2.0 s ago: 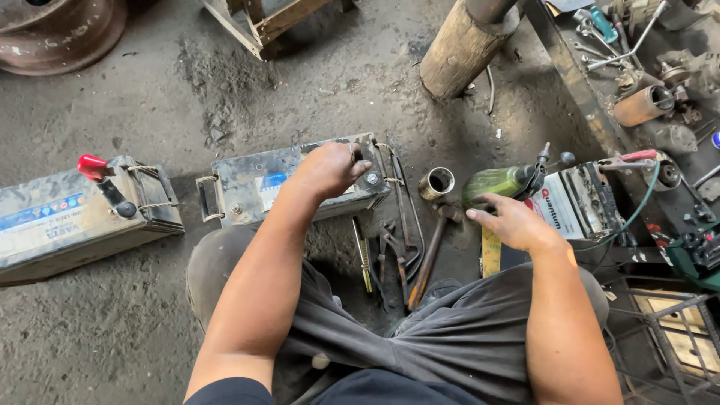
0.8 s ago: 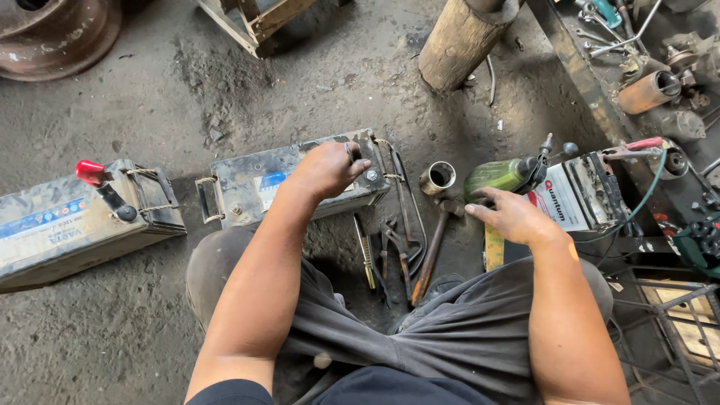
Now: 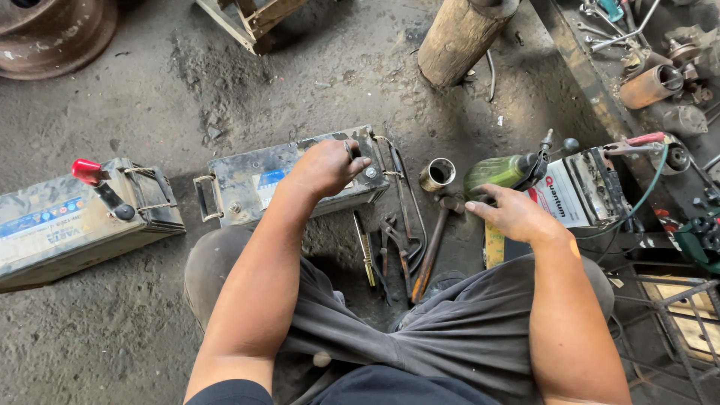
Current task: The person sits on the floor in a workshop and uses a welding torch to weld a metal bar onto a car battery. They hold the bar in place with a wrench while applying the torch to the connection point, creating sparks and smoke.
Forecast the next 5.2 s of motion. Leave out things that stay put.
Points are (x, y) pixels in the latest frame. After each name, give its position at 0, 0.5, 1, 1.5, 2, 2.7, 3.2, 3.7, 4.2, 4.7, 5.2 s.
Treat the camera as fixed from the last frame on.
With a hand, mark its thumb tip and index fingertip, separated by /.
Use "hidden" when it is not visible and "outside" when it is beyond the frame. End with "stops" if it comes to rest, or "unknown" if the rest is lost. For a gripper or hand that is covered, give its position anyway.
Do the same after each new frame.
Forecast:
flat silver metal bar: (349, 150) (349, 150) (348, 155) (352, 145) (341, 156) (331, 129) (359, 131) (402, 137) (420, 181) (326, 155) (334, 161)
long soldering iron rod: hidden hidden hidden hidden outside (543, 155) (500, 179) (512, 179) (563, 161) (477, 199) (458, 202)
left hand: (364, 160)/(355, 161) (364, 160)/(354, 163) (363, 164)/(354, 167) (374, 149)/(361, 155) (364, 150)/(348, 155) (353, 116)/(340, 130) (385, 118)/(388, 118) (418, 137)/(415, 147) (436, 169)/(435, 173) (334, 155)/(340, 158) (342, 160)/(346, 165)
right hand: (474, 205)/(474, 193) (475, 207)/(474, 194) (471, 199)/(477, 176) outside outside (621, 167)/(632, 154) (554, 189)/(554, 195) (565, 208)/(586, 208) (615, 247)/(638, 238) (543, 239)/(550, 226) (523, 240)/(530, 227)

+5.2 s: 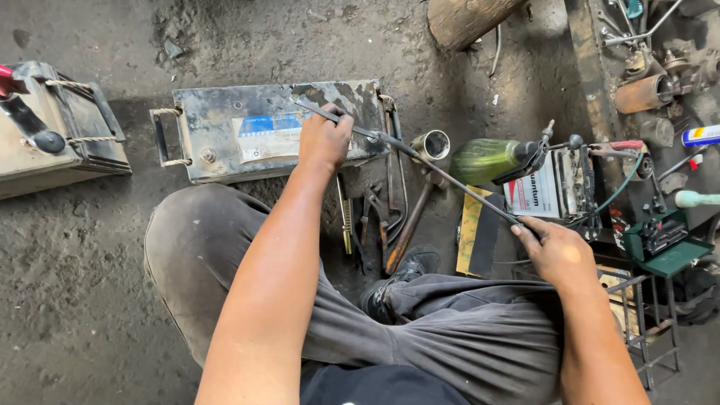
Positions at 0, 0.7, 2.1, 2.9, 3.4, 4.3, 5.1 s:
flat silver metal bar: (334, 118) (330, 116) (331, 111) (331, 112) (333, 115) (331, 113) (322, 107)
left hand: (344, 118)/(347, 125) (342, 118)/(345, 122) (344, 110)/(349, 111) (346, 113)/(351, 115) (348, 116)/(352, 117) (346, 117)/(352, 119) (335, 109)/(342, 111)
right hand: (516, 231)/(522, 218) (510, 233)/(514, 226) (504, 231)/(504, 226) (513, 226)/(510, 221) (506, 231)/(504, 226) (502, 234)/(501, 230) (498, 231)/(496, 228)

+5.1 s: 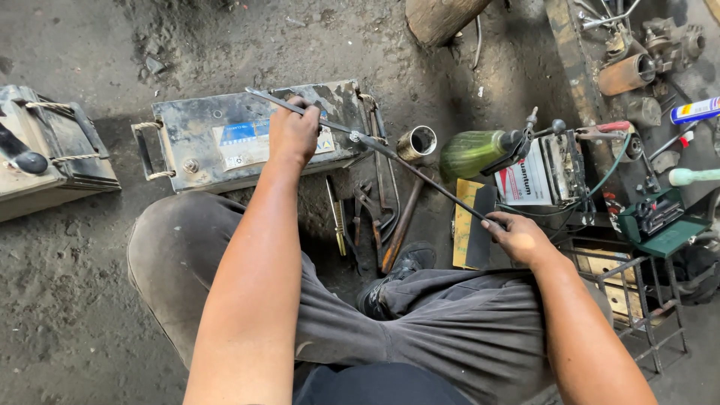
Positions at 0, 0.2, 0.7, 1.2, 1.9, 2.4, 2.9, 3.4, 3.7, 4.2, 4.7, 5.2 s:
flat silver metal bar: (298, 110) (300, 109) (370, 146) (417, 171) (388, 212) (331, 197) (329, 196) (325, 195) (320, 195) (317, 195) stops
long soldering iron rod: (430, 181) (429, 182) (429, 176) (430, 178) (443, 169) (432, 183) (430, 183) stops
left hand: (312, 111)/(319, 113) (314, 112)/(321, 116) (395, 237)/(395, 241) (426, 166)/(417, 157) (401, 206)/(390, 203) (334, 180)/(337, 172) (331, 179)/(334, 174) (329, 179)/(334, 172) (326, 180)/(330, 173) stops
right hand: (486, 222)/(485, 219) (485, 224)/(482, 220) (490, 213)/(486, 209) (493, 211)/(495, 209) (511, 193)/(504, 191) (486, 223)/(485, 217) (485, 229)/(487, 220) (483, 234)/(483, 226) (482, 231)/(481, 223) (483, 234)/(483, 227) (479, 231)/(479, 226) (480, 229)/(480, 222)

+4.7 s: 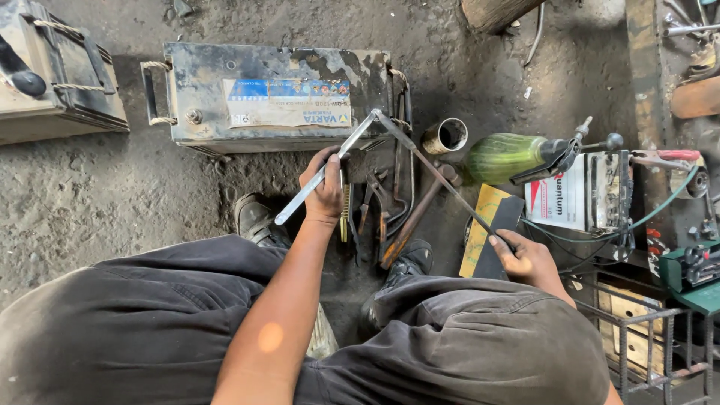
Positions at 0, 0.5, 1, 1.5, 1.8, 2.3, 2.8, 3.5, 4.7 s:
flat silver metal bar: (324, 170) (321, 167) (317, 168) (378, 216) (431, 184) (442, 157) (438, 196) (322, 163) (316, 157)
long soldering iron rod: (443, 180) (445, 180) (445, 177) (452, 176) (458, 171) (455, 175) (461, 174) (456, 180) (457, 181)
left hand: (331, 155)/(338, 149) (331, 152)/(338, 146) (326, 153)/(333, 147) (395, 208)/(396, 200) (442, 181)/(440, 168) (452, 152)/(450, 144) (437, 207)/(436, 198) (310, 165)/(316, 165) (303, 156)/(307, 156)
right hand: (495, 242)/(496, 236) (496, 240)/(498, 232) (496, 237)/(498, 230) (513, 233)/(511, 223) (532, 223)/(527, 213) (523, 223)/(527, 217) (528, 225)/(525, 217) (516, 239)/(515, 231) (518, 241)/(519, 232)

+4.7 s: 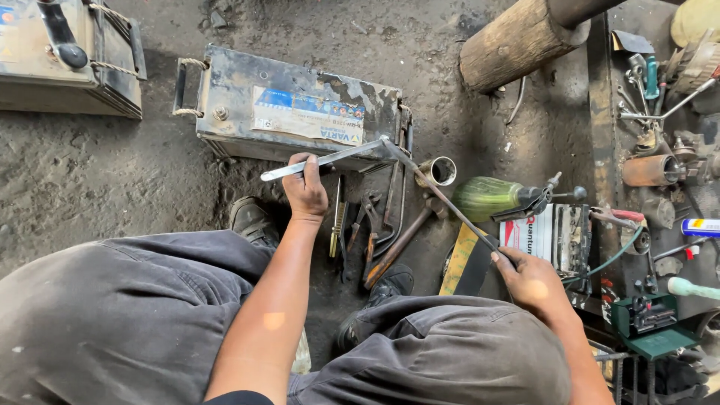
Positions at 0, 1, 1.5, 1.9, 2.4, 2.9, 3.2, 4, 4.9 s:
flat silver metal bar: (322, 161) (314, 157) (313, 158) (340, 190) (439, 195) (445, 190) (385, 200) (318, 152) (319, 152)
long soldering iron rod: (447, 201) (447, 202) (446, 203) (450, 201) (459, 190) (462, 188) (461, 191) (470, 198) (456, 201)
left hand: (310, 158)/(313, 159) (306, 154)/(310, 155) (304, 156)/(309, 159) (341, 185)/(343, 188) (435, 209)/(443, 196) (450, 192)/(450, 183) (388, 195)/(391, 200) (304, 145)/(319, 150) (306, 146)/(318, 149)
right hand: (497, 259)/(497, 254) (495, 259)/(496, 256) (492, 260)/(494, 257) (500, 256)/(498, 253) (528, 235)/(525, 231) (526, 232)/(532, 226) (522, 234)/(524, 232) (526, 255)/(525, 250) (511, 257)/(510, 253)

